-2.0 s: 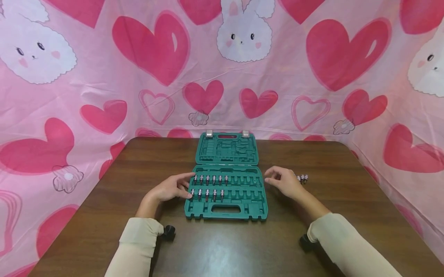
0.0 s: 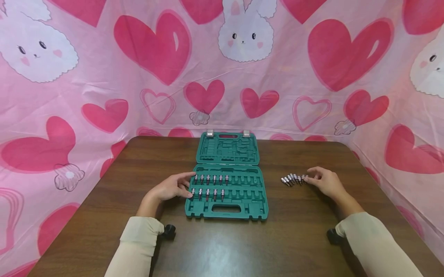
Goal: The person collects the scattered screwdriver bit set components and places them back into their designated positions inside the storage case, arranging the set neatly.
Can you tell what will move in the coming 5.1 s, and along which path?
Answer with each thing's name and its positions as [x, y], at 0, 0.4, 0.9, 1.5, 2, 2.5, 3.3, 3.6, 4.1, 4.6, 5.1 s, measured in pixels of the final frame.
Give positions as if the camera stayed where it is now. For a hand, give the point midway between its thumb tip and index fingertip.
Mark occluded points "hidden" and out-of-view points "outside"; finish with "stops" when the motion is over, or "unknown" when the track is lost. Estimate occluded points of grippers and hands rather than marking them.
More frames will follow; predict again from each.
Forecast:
chrome screwdriver bit socket: [307, 178] [307, 178] [309, 177] [303, 173] [292, 172] [283, 173] [268, 175] [261, 177] [250, 179] [243, 183] [238, 186]
right hand: [309, 177] [309, 179] [311, 179] [305, 175] [294, 173] [283, 174] [268, 176] [261, 179] [249, 181] [242, 185] [237, 188]

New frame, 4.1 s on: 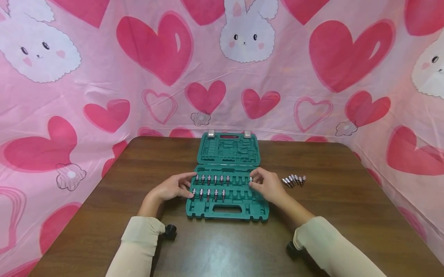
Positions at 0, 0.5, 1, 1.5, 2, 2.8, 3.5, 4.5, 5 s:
chrome screwdriver bit socket: [250, 180] [244, 183] [239, 186] [233, 188] [230, 191] stops
right hand: [250, 182] [243, 186] [238, 189] [231, 191] [228, 194] [229, 194] [230, 192] [258, 175] [275, 176]

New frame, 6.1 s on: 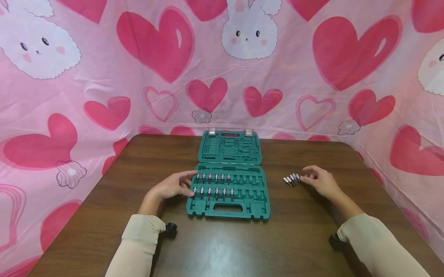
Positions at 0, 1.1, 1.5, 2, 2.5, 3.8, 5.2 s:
chrome screwdriver bit socket: hidden [306, 177] [306, 178] [304, 177] [293, 173] [261, 179] [241, 188]
right hand: [304, 175] [307, 179] [307, 180] [306, 179] [294, 175] [261, 180] [239, 190]

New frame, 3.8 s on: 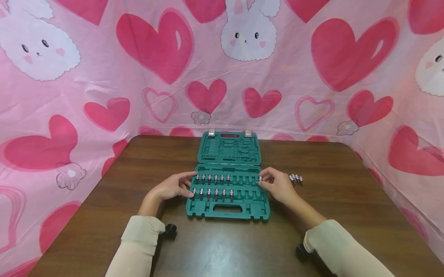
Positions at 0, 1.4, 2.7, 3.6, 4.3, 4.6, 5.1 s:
chrome screwdriver bit socket: [260, 179] [240, 188] [239, 194] stops
right hand: [260, 181] [239, 191] [237, 191] [237, 190] [252, 184] [264, 182] [279, 180]

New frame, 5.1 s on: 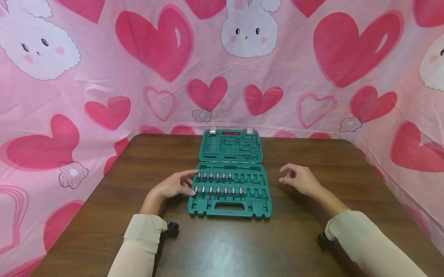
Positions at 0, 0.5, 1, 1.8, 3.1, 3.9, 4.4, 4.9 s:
chrome screwdriver bit socket: hidden hidden hidden [304, 176] [297, 175] [277, 177] [270, 180] [263, 183]
right hand: [281, 177] [292, 177] [299, 176] [303, 180] [296, 177] [277, 178] [269, 183] [262, 185]

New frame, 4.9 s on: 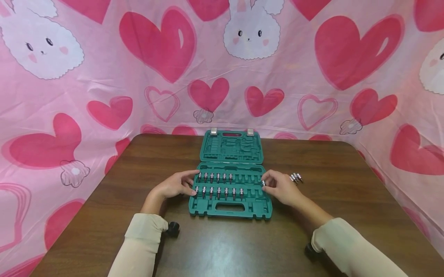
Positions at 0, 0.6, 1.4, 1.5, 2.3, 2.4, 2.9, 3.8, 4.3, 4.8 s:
chrome screwdriver bit socket: [264, 184] [252, 188] [249, 190] stops
right hand: [263, 186] [251, 190] [248, 192] [248, 192] [248, 191] [248, 189] [250, 186] [269, 172] [283, 171] [295, 172]

